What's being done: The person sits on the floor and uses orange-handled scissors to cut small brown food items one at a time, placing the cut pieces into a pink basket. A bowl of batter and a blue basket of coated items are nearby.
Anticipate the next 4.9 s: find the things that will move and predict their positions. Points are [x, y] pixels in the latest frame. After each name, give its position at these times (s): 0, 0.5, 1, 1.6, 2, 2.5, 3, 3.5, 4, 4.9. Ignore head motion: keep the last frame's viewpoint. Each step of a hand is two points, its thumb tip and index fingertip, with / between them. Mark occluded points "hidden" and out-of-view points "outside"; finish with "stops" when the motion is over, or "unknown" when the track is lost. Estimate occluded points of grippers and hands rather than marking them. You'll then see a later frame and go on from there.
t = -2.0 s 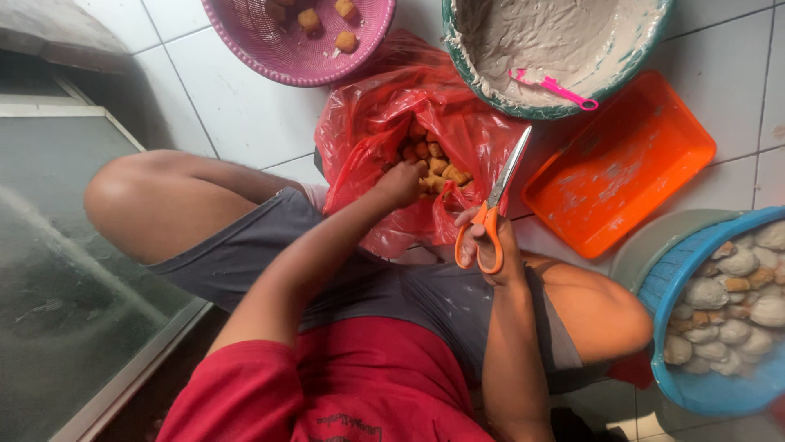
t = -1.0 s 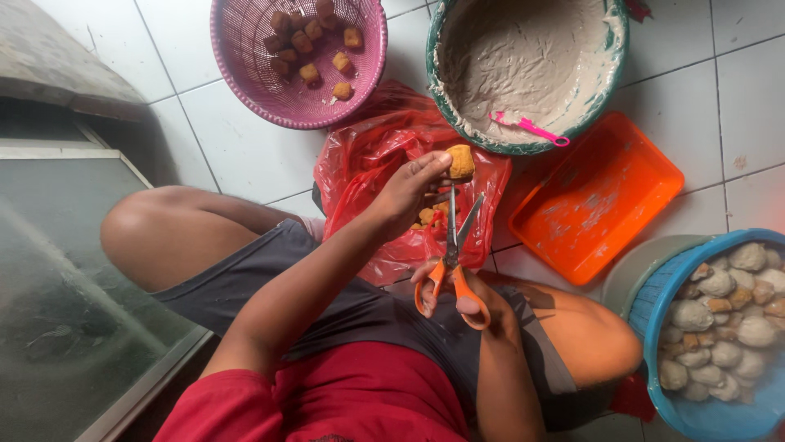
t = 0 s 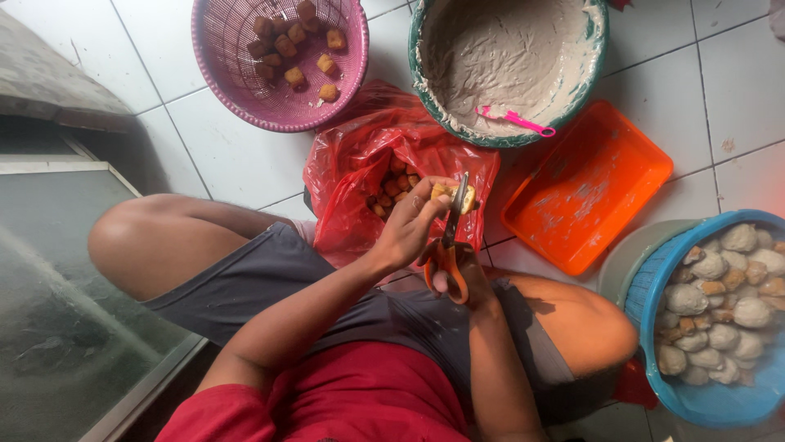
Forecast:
orange-handled scissors: [448, 243] [454, 240] [483, 241] [448, 253] [446, 260] [453, 251] [453, 241] [473, 230] [476, 238] [453, 260]
brown fried tofu piece: [455, 195] [332, 104] hidden hidden hidden hidden hidden hidden hidden hidden
brown fried tofu piece: hidden hidden hidden [430, 158] [450, 173] [467, 205] [456, 189] [380, 130] [313, 78] [313, 78]
left hand: [445, 197]/[457, 188] [325, 113]/[331, 109] [416, 222]/[417, 211] [423, 158]/[430, 159] [443, 174]/[451, 184] [461, 210]/[465, 206] [435, 186]/[454, 187] [334, 104]/[308, 82] [403, 205]/[402, 188] [459, 201]/[469, 199]
right hand: [435, 262]/[425, 262] [445, 262]/[433, 260] [480, 267]/[460, 258] [461, 286]/[419, 274] [463, 311]/[414, 280] [433, 275]/[428, 266] [446, 246]/[426, 257] [459, 246]/[448, 245] [463, 254]/[452, 252] [482, 304]/[417, 282]

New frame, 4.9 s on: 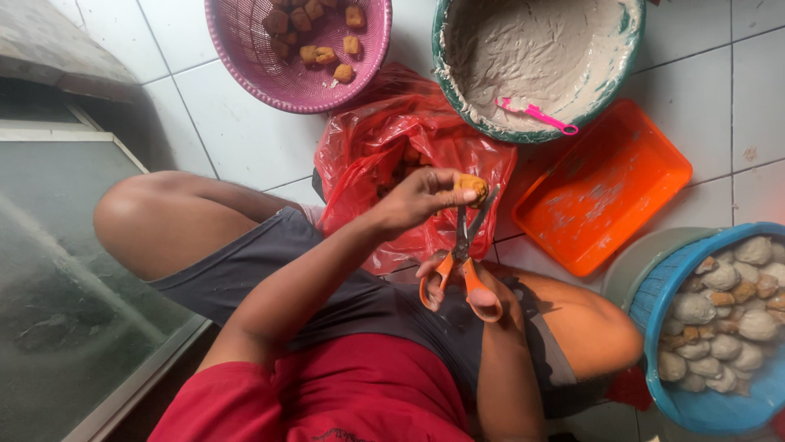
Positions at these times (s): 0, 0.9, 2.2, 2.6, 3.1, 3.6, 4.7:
orange-handled scissors: [461, 252] [461, 236] [467, 241] [460, 253] [463, 242] [462, 234] [475, 239]
brown fried tofu piece: hidden hidden [433, 165] [472, 169] [484, 201] [469, 183] [301, 46]
left hand: [471, 193]/[481, 192] [449, 184]/[468, 183] [434, 167]/[438, 155] [463, 172]/[473, 164] [475, 211]/[476, 193] [451, 190]/[459, 176] [415, 196]/[417, 173]
right hand: [490, 299]/[423, 272] [447, 258]/[438, 252] [473, 268]/[443, 258] [483, 298]/[421, 269] [441, 265]/[438, 252] [466, 232]/[438, 249] [464, 254]/[451, 250]

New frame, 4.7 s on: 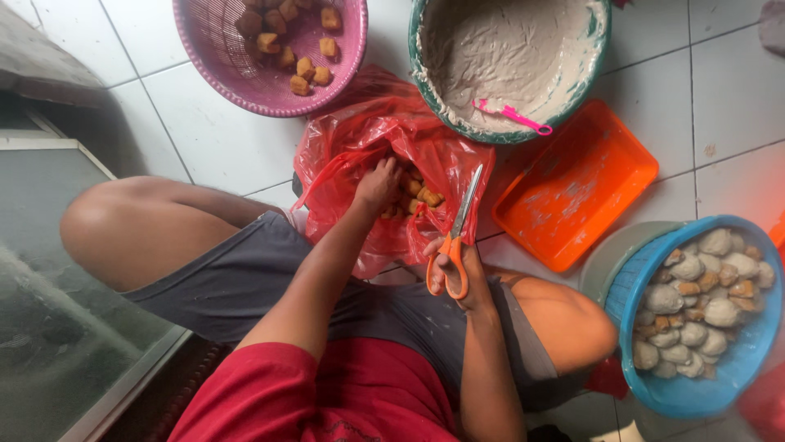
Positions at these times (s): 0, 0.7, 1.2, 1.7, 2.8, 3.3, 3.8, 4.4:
orange-handled scissors: [453, 239] [433, 257] [440, 259] [446, 231] [445, 246] [439, 258] stops
brown fried tofu piece: hidden [434, 170] [441, 217] [335, 100] hidden hidden hidden hidden
brown fried tofu piece: hidden hidden hidden hidden [432, 155] [448, 170] [441, 161] [449, 208]
left hand: [394, 194]/[395, 171] [427, 154]/[436, 172] [441, 219]/[440, 215] [329, 102]/[339, 97] [424, 160]/[432, 157] [440, 172]/[447, 173] [431, 166]/[441, 161] [444, 213]/[451, 204]
right hand: [442, 255]/[430, 251] [453, 302]/[403, 277] [434, 297]/[413, 281] [428, 245]/[424, 243] [455, 287]/[412, 266] [463, 307]/[406, 278] [465, 309]/[410, 281] [428, 291]/[408, 276]

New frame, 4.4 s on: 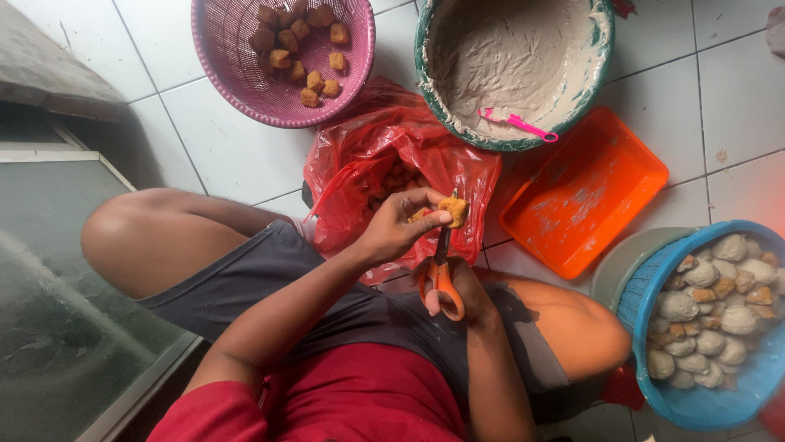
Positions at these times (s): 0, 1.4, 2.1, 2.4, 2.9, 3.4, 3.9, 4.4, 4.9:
orange-handled scissors: [440, 260] [455, 231] [470, 252] [472, 255] [457, 244] [442, 240] [451, 223] [450, 225] [472, 246]
brown fried tofu piece: hidden hidden [487, 153] [490, 197] [481, 194] [372, 128] hidden hidden hidden
left hand: [446, 216]/[453, 208] [387, 194]/[386, 176] [473, 159]/[486, 151] [483, 199]/[490, 195] [482, 216]/[485, 195] [374, 128]/[384, 131] [421, 210]/[419, 195] [415, 200]/[409, 190] [457, 124]/[473, 103]
right hand: [432, 294]/[413, 280] [437, 245]/[433, 244] [490, 307]/[428, 269] [480, 308]/[429, 264] [445, 245]/[439, 241] [427, 255]/[413, 254] [437, 244]/[421, 235] [442, 251]/[420, 239] [496, 306]/[422, 256]

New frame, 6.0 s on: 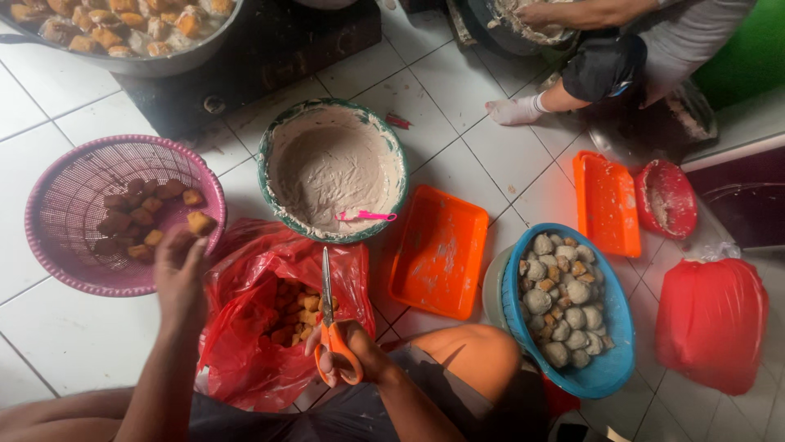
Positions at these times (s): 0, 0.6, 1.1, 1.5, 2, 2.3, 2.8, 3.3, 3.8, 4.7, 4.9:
orange-handled scissors: [329, 323] [303, 336] [302, 334] [306, 320] [528, 244] [555, 262] [313, 310] [322, 311] [443, 270] [332, 318] [332, 319]
brown fried tofu piece: hidden hidden hidden hidden hidden hidden [270, 242] [276, 231] [286, 240] [313, 255] [315, 263]
left hand: [202, 242]/[187, 227] [295, 336]/[295, 322] [289, 342]/[284, 333] [289, 349]/[285, 330] [291, 359]/[291, 324] [306, 331]/[302, 317] [271, 246]/[279, 238] [272, 238]/[282, 219] [280, 245]/[292, 233] [312, 264]/[321, 256] [315, 274]/[321, 263]
right hand: [321, 353]/[311, 351] [299, 350]/[290, 367] [302, 358]/[310, 336] [304, 342]/[315, 321] [543, 233]/[536, 233] [564, 251]/[554, 252] [341, 330]/[297, 331] [355, 350]/[301, 342] [382, 330]/[394, 264] [341, 359]/[306, 337] [330, 357]/[311, 334]

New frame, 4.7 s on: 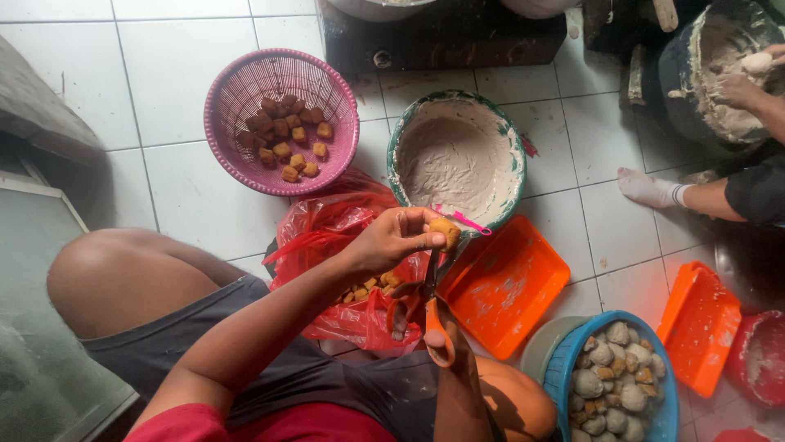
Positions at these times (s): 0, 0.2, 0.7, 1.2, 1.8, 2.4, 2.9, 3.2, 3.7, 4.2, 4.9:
orange-handled scissors: [430, 295] [422, 294] [425, 285] [440, 296] [441, 298] [428, 293] [414, 315] [415, 320] [394, 305] [391, 301] [402, 305]
brown fried tofu piece: [444, 231] [438, 239] [407, 222] hidden hidden hidden hidden hidden hidden hidden hidden
brown fried tofu piece: hidden hidden hidden hidden hidden [385, 210] [419, 229] [418, 268] [384, 242] [360, 197] [411, 259]
left hand: [441, 239]/[448, 236] [437, 248]/[442, 241] [404, 225]/[412, 219] [364, 251]/[374, 246] [387, 288]/[379, 263] [385, 207]/[388, 220] [422, 231]/[425, 240] [426, 281]/[419, 279] [386, 246]/[389, 251] [355, 201]/[363, 189] [411, 266]/[417, 235]
right hand: [429, 336]/[396, 297] [410, 327]/[395, 296] [406, 305]/[399, 293] [429, 319]/[419, 300] [425, 318]/[418, 300] [425, 326]/[400, 303] [446, 359]/[378, 341] [440, 369]/[381, 340] [390, 331]/[372, 320] [413, 339]/[367, 320] [419, 354]/[369, 324]

